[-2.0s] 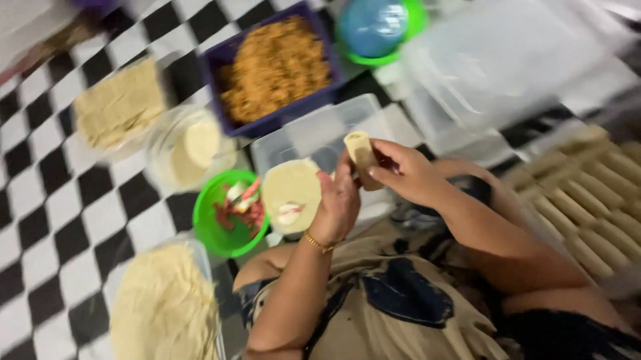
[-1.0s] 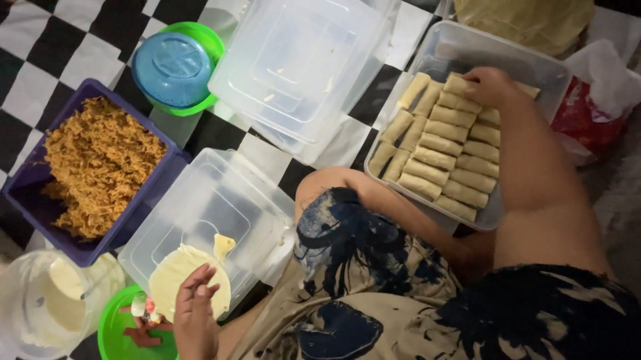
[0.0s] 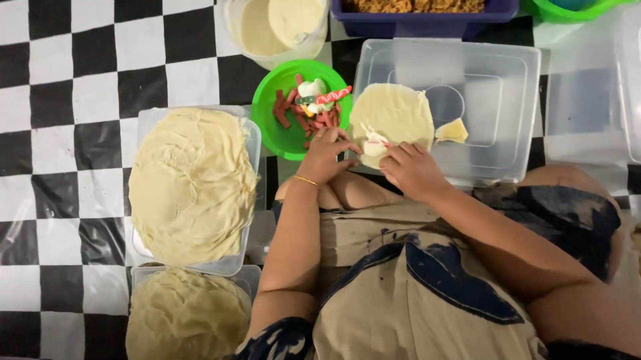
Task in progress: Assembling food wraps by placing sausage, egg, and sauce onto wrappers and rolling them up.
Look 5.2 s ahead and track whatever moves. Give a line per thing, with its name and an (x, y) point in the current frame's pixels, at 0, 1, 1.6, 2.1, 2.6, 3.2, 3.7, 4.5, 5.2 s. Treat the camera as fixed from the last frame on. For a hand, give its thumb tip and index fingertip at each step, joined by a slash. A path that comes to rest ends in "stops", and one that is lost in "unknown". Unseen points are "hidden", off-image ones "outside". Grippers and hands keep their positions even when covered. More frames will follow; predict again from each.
small wrapper scrap: (452, 131) (452, 131) (452, 131) (452, 131) (446, 136) (452, 151) (466, 140) (405, 131) (464, 140)
left hand: (358, 164)/(356, 154) (349, 135)/(341, 136) (372, 138)/(371, 135) (375, 150)/(374, 130) (380, 152)/(375, 125) (451, 148)/(446, 141) (472, 131)/(454, 134) (393, 115)/(406, 108) (373, 148)/(373, 136)
right hand: (381, 171)/(385, 164) (365, 150)/(356, 142) (420, 155)/(421, 152) (391, 146)/(387, 134) (454, 127)/(448, 119) (461, 145)/(458, 142) (482, 148)/(478, 144) (415, 136)/(416, 114) (386, 152)/(388, 140)

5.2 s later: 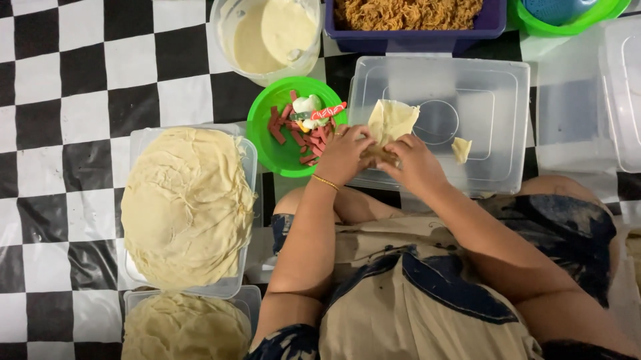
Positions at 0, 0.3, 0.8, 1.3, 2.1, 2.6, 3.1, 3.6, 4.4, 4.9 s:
wrapper with sausage and egg filling: (390, 130) (389, 130) (390, 134) (394, 127) (395, 123) (405, 111) (448, 132) (489, 163) outside outside
left hand: (373, 159)/(372, 146) (371, 161)/(372, 150) (376, 174)/(378, 138) (383, 141)/(376, 132) (386, 133)/(382, 120) (393, 107)/(392, 96) (447, 143)/(446, 103) (433, 129)/(479, 129) (504, 175)/(501, 160) (410, 174)/(411, 167)
right hand: (386, 162)/(388, 150) (382, 169)/(388, 153) (400, 155)/(399, 137) (398, 146)/(400, 143) (404, 140)/(401, 122) (416, 123)/(416, 105) (460, 145)/(476, 92) (473, 214)/(502, 137) (634, 197)/(629, 185) outside

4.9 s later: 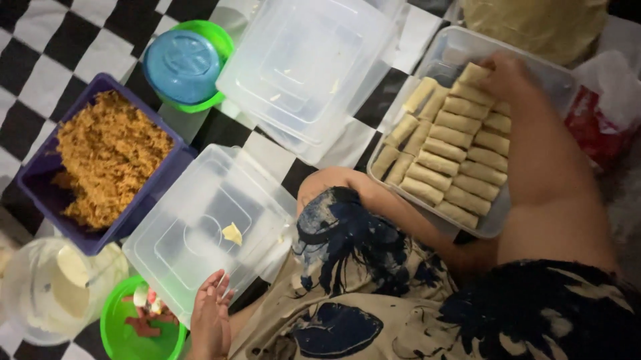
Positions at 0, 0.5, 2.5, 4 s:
left hand: (208, 291)/(217, 276) (194, 308)/(185, 305) outside outside
right hand: (479, 83)/(480, 69) (348, 107)/(337, 96) (97, 246)/(78, 251) outside

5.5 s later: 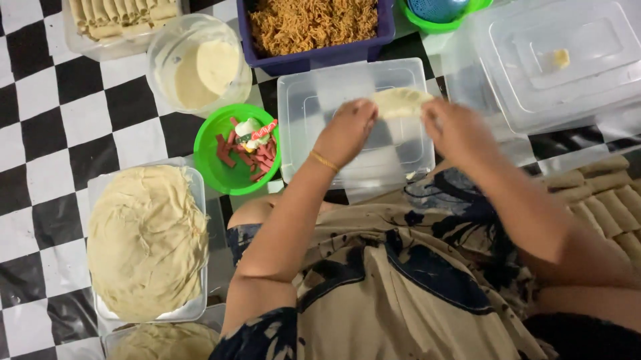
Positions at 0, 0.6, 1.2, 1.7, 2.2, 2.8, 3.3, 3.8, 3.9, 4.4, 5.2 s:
thin round wrapper: (400, 103) (398, 139) (401, 134) (364, 139) stops
thin round wrapper: hidden hidden hidden hidden (177, 198) (157, 196) (145, 210) (137, 226) (141, 230) (222, 199) (327, 97)
left hand: (374, 120)/(373, 117) (373, 189)/(378, 171) (372, 197)/(385, 163) (136, 190)/(129, 178) (122, 203)/(121, 195) (117, 199)/(115, 195) (115, 225)/(105, 223) (135, 257)/(128, 249) (142, 259)/(137, 251) (155, 209)/(157, 204) (297, 115)/(295, 115)
right hand: (424, 120)/(429, 117) (414, 191)/(418, 183) (447, 140)/(456, 137) unknown

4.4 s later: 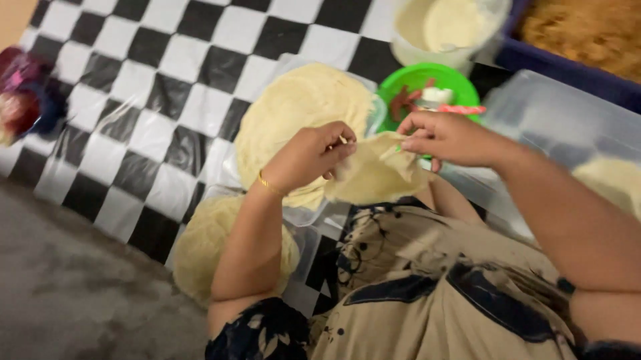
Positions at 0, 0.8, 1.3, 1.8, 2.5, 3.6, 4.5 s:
thin round wrapper: (377, 170) (528, 134) (501, 156) (529, 143) (540, 141) (518, 161) (518, 161)
thin round wrapper: hidden hidden hidden hidden hidden (315, 124) (309, 108)
left hand: (350, 152)/(351, 148) (505, 139)/(498, 136) (496, 187)/(499, 180) (517, 132)/(517, 132) (507, 148)/(510, 145) (305, 91)/(309, 78) (298, 93)/(294, 87)
right hand: (411, 145)/(401, 141) (549, 165)/(556, 170) (508, 206)/(514, 182) (573, 148)/(568, 153) (541, 181)/(545, 174) (520, 188)/(523, 173) (315, 99)/(313, 93)

